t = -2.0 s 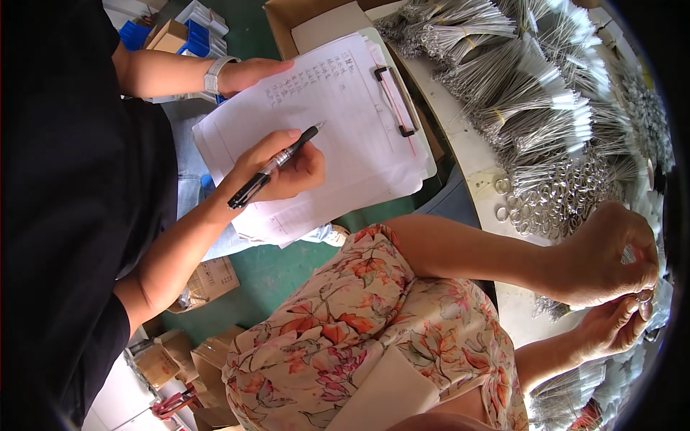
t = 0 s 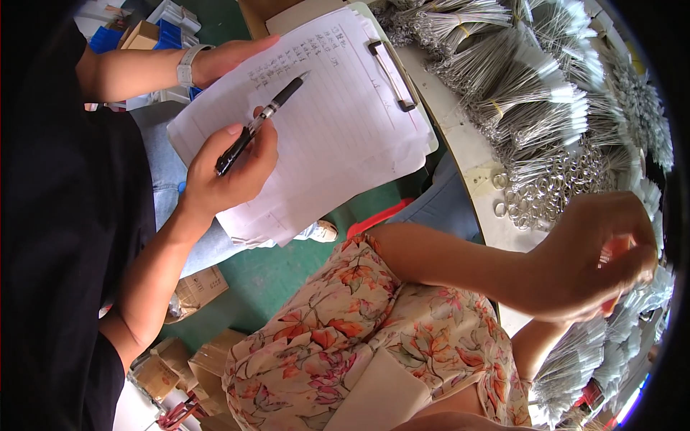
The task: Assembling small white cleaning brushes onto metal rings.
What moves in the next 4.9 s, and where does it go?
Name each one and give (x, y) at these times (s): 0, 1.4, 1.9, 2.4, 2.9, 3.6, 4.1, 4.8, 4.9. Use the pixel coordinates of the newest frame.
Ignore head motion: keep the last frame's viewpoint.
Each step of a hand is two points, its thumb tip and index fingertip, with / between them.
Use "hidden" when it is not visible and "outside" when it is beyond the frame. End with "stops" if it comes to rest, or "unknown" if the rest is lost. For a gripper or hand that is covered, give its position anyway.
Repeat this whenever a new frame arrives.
set of white brushes on a metal ring: hidden (601, 188) (592, 233) (596, 227) hidden hidden hidden hidden hidden
left hand: (196, 91)/(214, 79) (622, 172)/(622, 166) (618, 201)/(613, 201) (597, 234)/(597, 219) (406, 167)/(405, 164) (370, 92)/(370, 92) (551, 43)/(549, 34) (618, 69)/(611, 66) (617, 108)/(608, 99)
right hand: (618, 268)/(618, 264) (616, 213)/(601, 195) (603, 225)/(602, 218) (612, 237)/(605, 229) (547, 258)/(532, 257) (575, 259)/(568, 254) (609, 304)/(607, 300) (632, 205)/(630, 212) (636, 205)/(633, 210)

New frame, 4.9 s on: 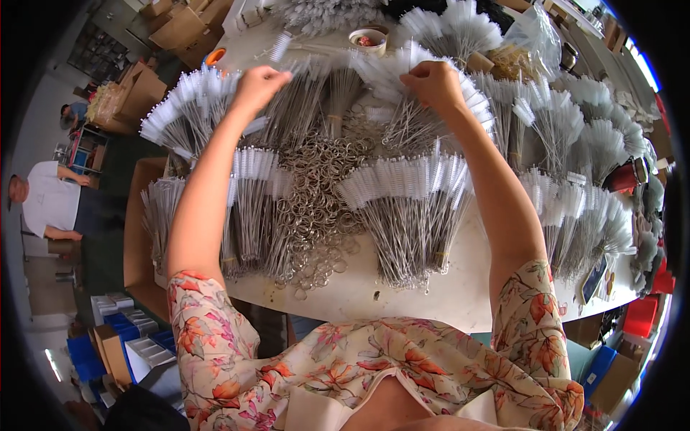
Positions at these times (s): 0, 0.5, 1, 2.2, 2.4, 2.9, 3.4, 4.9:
bunch of small white brushes: (412, 59) (510, 62) (484, 85) (590, 87) (548, 149) (420, 324) (504, 293) (407, 309)
left hand: (281, 75)/(274, 80) (300, 94)/(295, 99) (263, 108)/(274, 100) (340, 215)/(355, 208) (446, 220)/(455, 201) (437, 295)/(439, 297) (412, 314)/(414, 300) (353, 279)/(358, 274)
right hand: (405, 76)/(416, 80) (515, 81)/(516, 85) (495, 112)/(500, 105) (610, 92)/(601, 87) (527, 164)/(508, 165) (464, 250)/(443, 245) (461, 294)/(460, 292) (367, 307)/(366, 302)

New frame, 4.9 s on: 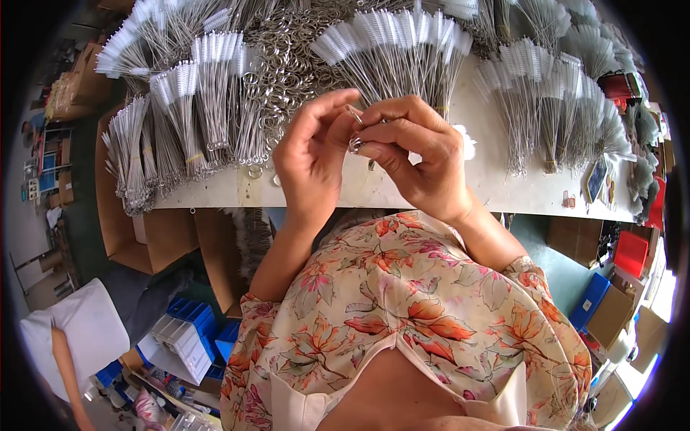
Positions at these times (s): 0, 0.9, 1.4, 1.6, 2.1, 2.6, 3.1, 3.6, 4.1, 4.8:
bunch of small white brushes: (420, 145) (465, 121) (360, 136) (388, 165) (365, 157) (370, 164) (362, 157) (438, 175) (411, 172) (411, 172)
metal ring: (354, 114) (338, 150) (340, 146) (339, 149) (342, 148) (328, 147) (323, 148) (346, 186) stops
left hand: (343, 115)/(348, 106) (336, 163)/(339, 130) (330, 162)/(335, 132) (333, 161)/(333, 128) (334, 157)/(335, 126) (319, 154)/(323, 126) (315, 152)/(320, 129) (219, 133)/(221, 124) (156, 140)/(156, 148) (219, 71)/(213, 75)
right hand: (366, 152)/(365, 141) (363, 179)/(353, 173) (357, 135)/(349, 137) (361, 135)/(351, 143) (355, 147)/(354, 153) (349, 152)/(342, 160) (346, 145)/(333, 142) (384, 180)/(370, 174) (397, 121)/(392, 113) (368, 55)/(374, 55)

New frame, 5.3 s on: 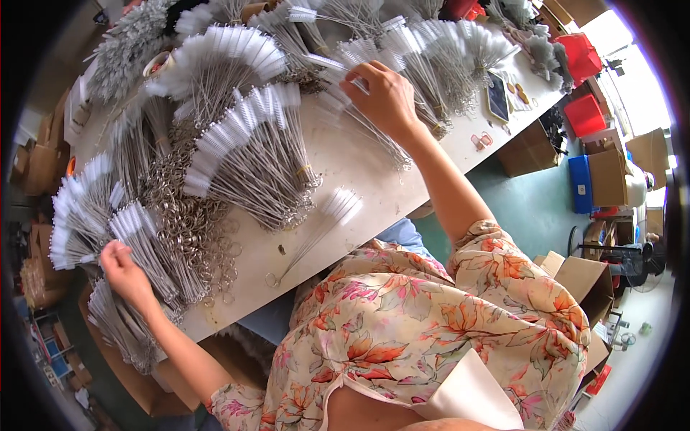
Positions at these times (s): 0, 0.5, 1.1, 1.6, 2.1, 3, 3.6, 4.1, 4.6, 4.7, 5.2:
bunch of small white brushes: (318, 232) (318, 232) (318, 232) (318, 232) (318, 232) (318, 232) (334, 219) (285, 249) (259, 256) (271, 255) (307, 181)
metal ring: (272, 279) (272, 279) (272, 279) (272, 279) (272, 279) (272, 279) (248, 278) (241, 263) (225, 253) (224, 239) (295, 149)
bunch of small white brushes: (329, 65) (459, 9) (479, 27) (304, 89) (305, 215) (448, 172) (286, 255) (251, 250) (254, 255) (270, 253) (356, 203)
left hand: (119, 244)/(116, 242) (138, 231)/(140, 211) (181, 212)/(200, 203) (318, 144)/(315, 124) (306, 209)/(302, 194) (260, 274)/(254, 274) (239, 277)/(237, 266) (240, 266)/(223, 246) (215, 250)/(206, 224) (215, 238)/(211, 206) (268, 124)/(270, 131)
right hand: (341, 84)/(349, 79) (452, 23)/(441, 23) (468, 36)/(471, 37) (303, 136)/(287, 129) (296, 142)/(279, 149) (394, 197)/(393, 193) (274, 270)/(269, 266) (251, 252)/(251, 252) (246, 252)/(242, 242) (250, 243)/(245, 234) (348, 167)/(335, 163)

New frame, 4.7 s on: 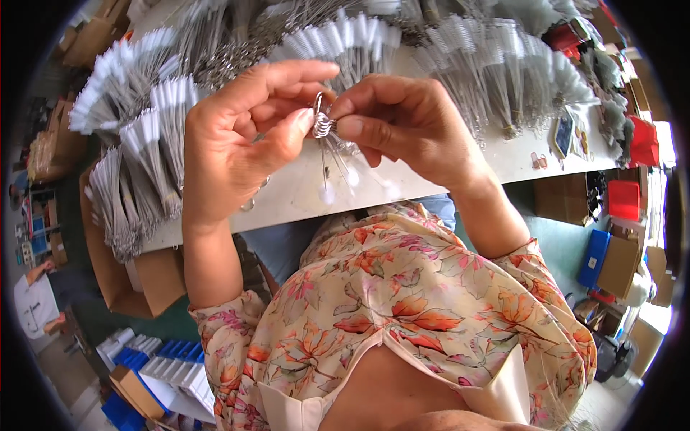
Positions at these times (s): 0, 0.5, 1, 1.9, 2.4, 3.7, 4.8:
bunch of small white brushes: (332, 167) (429, 104) (463, 123) (432, 54) (163, 94) hidden hidden
metal ring: (319, 111) (435, 56) (494, 57) (502, 5) (75, 49) hidden hidden
bunch of small white brushes: (356, 151) (465, 140) (495, 161) (491, 22) (153, 94) hidden hidden
left hand: (304, 109)/(319, 73) (432, 26)/(420, 36) (498, 33)/(484, 43) outside unknown
right hand: (343, 129)/(335, 122) (490, 96)/(471, 91) (525, 101)/(513, 93) (530, 30)/(509, 23) (275, 56)/(269, 46) (301, 222)/(295, 221) outside

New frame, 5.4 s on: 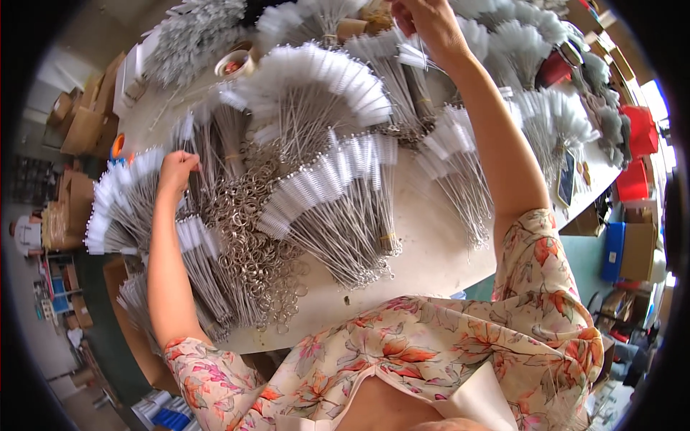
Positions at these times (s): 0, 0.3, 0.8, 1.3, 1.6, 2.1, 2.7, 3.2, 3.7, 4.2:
bunch of small white brushes: (386, 9) (368, 42) (366, 64) (426, 15) (458, 20) outside (286, 274) (319, 274) (350, 347) (431, 282)
left hand: (197, 156)/(196, 164) (179, 136)/(175, 143) (176, 162)/(175, 171) (151, 219)/(161, 210) (176, 289)/(190, 279) (205, 307)/(220, 300) (303, 240)/(299, 235) (318, 329)/(263, 310) (347, 357)/(333, 348) (302, 291)/(297, 288)
right hand: outside/(388, 7) (388, 67)/(387, 63) (378, 84)/(381, 75) (435, 7)/(438, 6) (464, 35)/(473, 36) (481, 5)/(480, 8) (351, 242)/(321, 215) (335, 274)/(326, 278) (343, 344)/(349, 344) (384, 291)/(384, 284)

